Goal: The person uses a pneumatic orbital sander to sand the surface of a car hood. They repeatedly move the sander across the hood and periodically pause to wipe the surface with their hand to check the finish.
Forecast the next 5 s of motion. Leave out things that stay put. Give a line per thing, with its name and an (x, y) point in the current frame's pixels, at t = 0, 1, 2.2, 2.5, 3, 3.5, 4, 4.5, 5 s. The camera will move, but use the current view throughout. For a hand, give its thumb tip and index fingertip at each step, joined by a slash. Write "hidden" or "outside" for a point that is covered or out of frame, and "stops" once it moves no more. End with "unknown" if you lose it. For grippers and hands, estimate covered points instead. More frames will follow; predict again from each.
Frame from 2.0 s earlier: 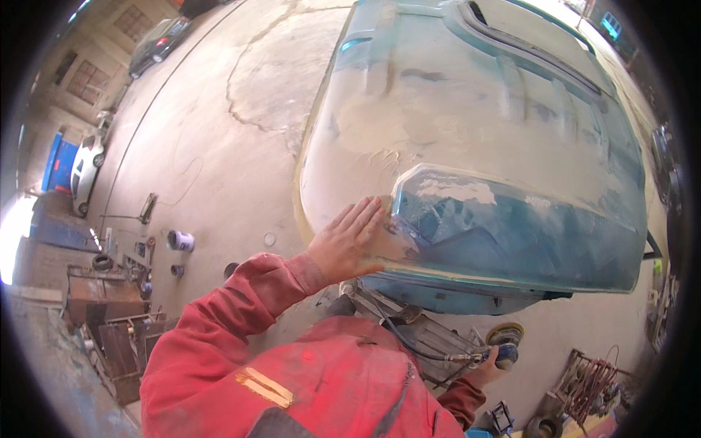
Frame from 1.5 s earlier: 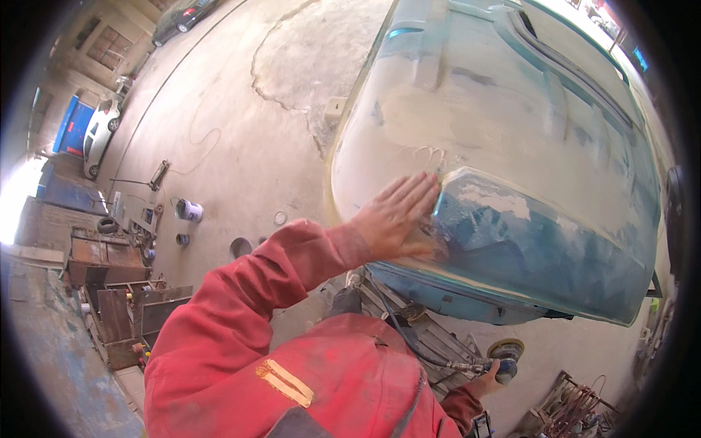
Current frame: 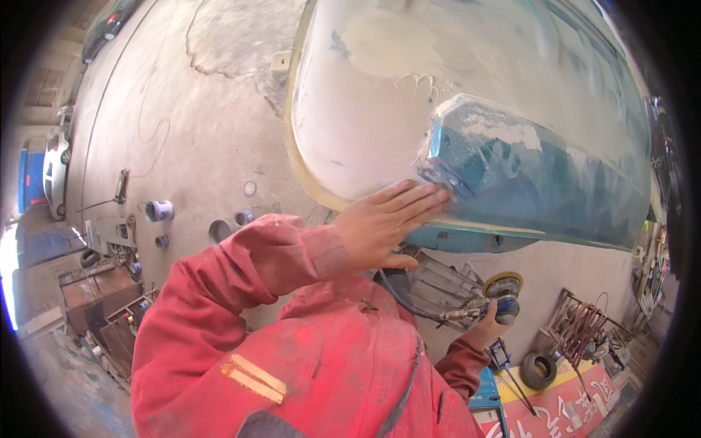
blue pneumatic orbital sander with yellow pad: (503, 299) (483, 326) (492, 313) (492, 312) (493, 309) (494, 306) (496, 305) (571, 299) (577, 174)
black air hose: (407, 307) (407, 307) (407, 307) (407, 307) (407, 307) (407, 307) (407, 307) (464, 305) (475, 287)
left hand: (413, 264)/(440, 203) (560, 142)/(560, 93) (464, 133)/(466, 68) (410, 178)/(398, 93) (379, 209)/(373, 99) (380, 207)/(375, 97) (409, 185)/(402, 87) (470, 313)/(503, 255) (477, 297)/(466, 278)
right hand: (496, 298)/(505, 301) (479, 323)/(483, 336) (487, 313)/(494, 324) (491, 311)/(497, 317) (485, 291)/(494, 299) (485, 287)/(493, 294) (490, 300)/(497, 307) (561, 309)/(578, 301) (577, 188)/(607, 192)

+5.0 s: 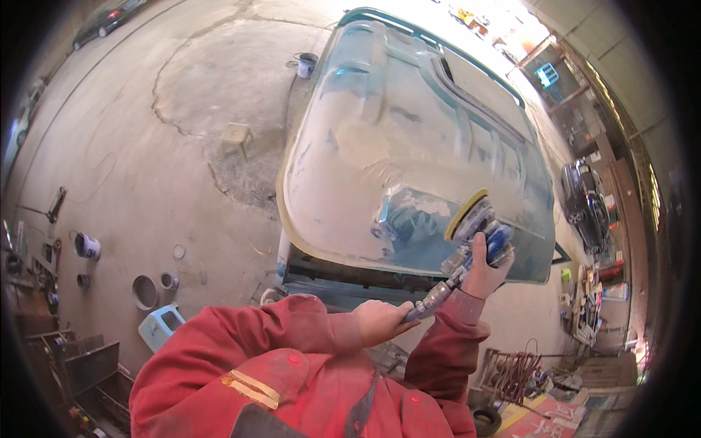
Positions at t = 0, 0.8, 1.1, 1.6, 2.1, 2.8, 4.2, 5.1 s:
blue pneumatic orbital sander with yellow pad: (480, 229) (530, 198) (448, 186) (410, 184) (397, 171) (399, 156) (412, 181) (451, 198)
black air hose: (414, 313) (377, 320) (381, 331) (367, 327) (354, 314) (360, 285) (356, 295) (370, 319)
left hand: (415, 326)/(403, 315) (285, 282)/(271, 293) (328, 277)/(303, 281) (309, 273)/(289, 275) (321, 259)/(295, 259) (348, 243)/(321, 245) (344, 243)/(319, 243) (339, 243)/(314, 242)
right hand: (479, 236)/(505, 236) (531, 197)/(544, 190) (451, 187)/(468, 155) (415, 184)/(426, 150) (400, 171)/(412, 137) (403, 161)/(418, 130) (412, 180)/(426, 146) (446, 190)/(459, 166)

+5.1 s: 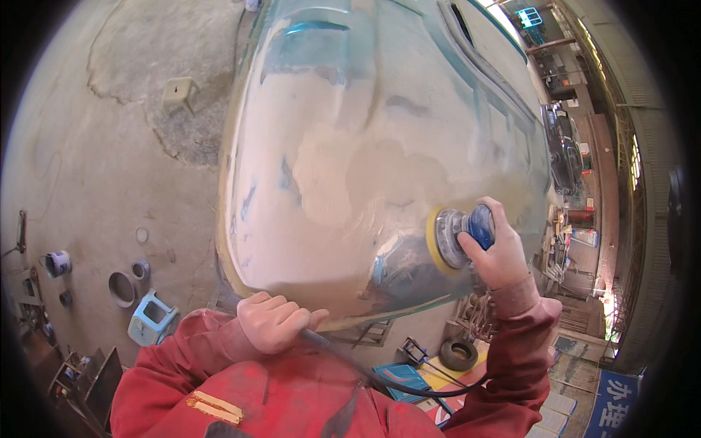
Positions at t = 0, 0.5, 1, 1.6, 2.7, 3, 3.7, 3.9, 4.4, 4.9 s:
blue pneumatic orbital sander with yellow pad: (460, 235) (459, 226) (459, 199) (472, 240) (470, 215) (469, 197) (475, 199) (477, 234) (483, 229) (491, 202)
black air hose: (361, 370) (360, 361) (346, 346) (398, 346) (392, 314) (395, 309) (407, 307) (415, 324) (425, 312) (423, 295)
left hand: (319, 311)/(289, 326) (319, 311)/(289, 323) (283, 312)/(259, 328) (375, 306)/(364, 312) (375, 282)/(353, 301) (373, 280)/(353, 301) (370, 273)/(354, 291) (373, 278)/(358, 296) (379, 265)/(368, 279) (366, 262)/(358, 276)
right hand: (455, 225)/(475, 186) (457, 222)/(482, 182) (466, 214)/(491, 181) (470, 231)/(490, 195) (472, 218)/(492, 182) (473, 215)/(499, 178) (478, 211)/(501, 176) (477, 234)/(495, 197) (485, 230)/(504, 195) (496, 222)/(516, 192)

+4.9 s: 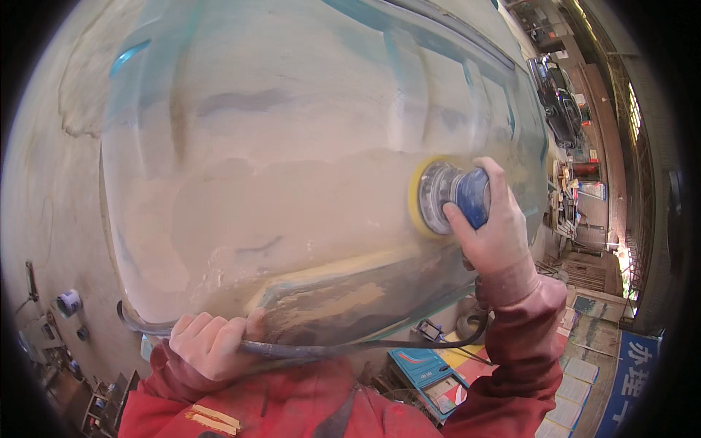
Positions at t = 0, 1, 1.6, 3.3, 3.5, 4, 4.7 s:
blue pneumatic orbital sander with yellow pad: (449, 197) (464, 236) (463, 191) (486, 204) (482, 213) (478, 194) (495, 220)
black air hose: (334, 349) (336, 356) (345, 341) (354, 332) (355, 339) (356, 332) (356, 347)
left hand: (253, 313)/(239, 335) (243, 308)/(230, 326) (239, 300)/(229, 320) (225, 291)/(217, 315) stops
right hand: (460, 226)/(489, 178) (463, 233)/(490, 182) (473, 213)/(498, 171) (488, 216)/(512, 178) (484, 217)/(506, 178) (487, 217)/(510, 178) (500, 224)/(517, 192)

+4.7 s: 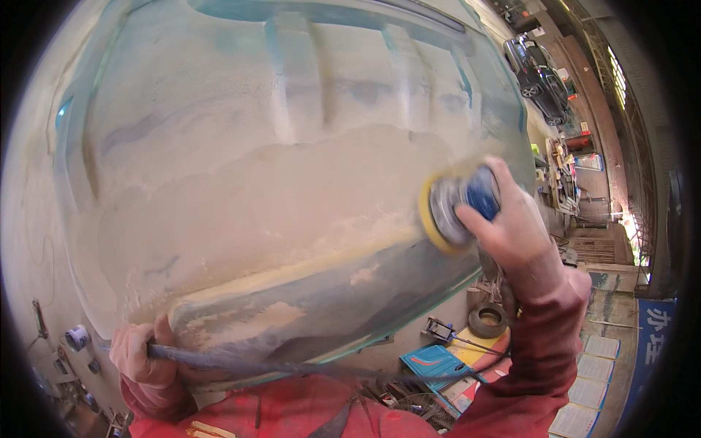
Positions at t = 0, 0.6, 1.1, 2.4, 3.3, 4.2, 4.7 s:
blue pneumatic orbital sander with yellow pad: (460, 205) (468, 179) (481, 203) (434, 246) (394, 249) (296, 206) (296, 215)
black air hose: (301, 368) (301, 346) (304, 366) (280, 389) (256, 390) (233, 383) (239, 385)
left hand: (158, 311)/(154, 332) (158, 313)/(155, 335) (162, 317)/(156, 337) (173, 327)/(161, 347) (185, 330)/(165, 348) (195, 339)/(167, 365) (194, 339)/(169, 364)
right hand: (466, 209)/(484, 166) (473, 189)/(494, 148) (482, 196)/(501, 166) (426, 239)/(442, 169) (393, 247)/(405, 170) (326, 246)/(327, 158) (320, 242)/(317, 153)

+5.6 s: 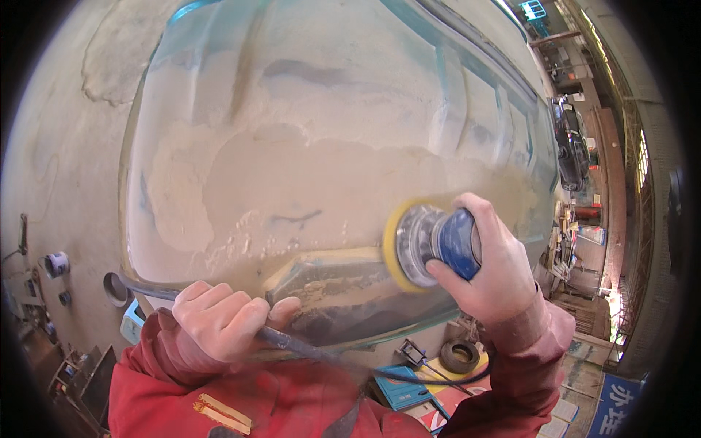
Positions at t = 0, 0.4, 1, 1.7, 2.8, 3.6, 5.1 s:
blue pneumatic orbital sander with yellow pad: (433, 243) (449, 256) (460, 205) (472, 216) (458, 208) (454, 207) (467, 206)
black air hose: (334, 360) (336, 366) (349, 349) (342, 347) (343, 344) (340, 343) (348, 343)
left hand: (283, 297)/(247, 322) (284, 297)/(249, 322) (278, 295)/(247, 321) (270, 295)/(247, 313) (267, 294)/(247, 311) (272, 293)/(244, 314) (271, 285)/(243, 307)
right hand: (438, 251)/(458, 190) (450, 253)/(473, 192) (468, 237)/(498, 187) (473, 227)/(501, 180) (460, 226)/(491, 175) (458, 229)/(485, 177) (469, 228)/(498, 180)

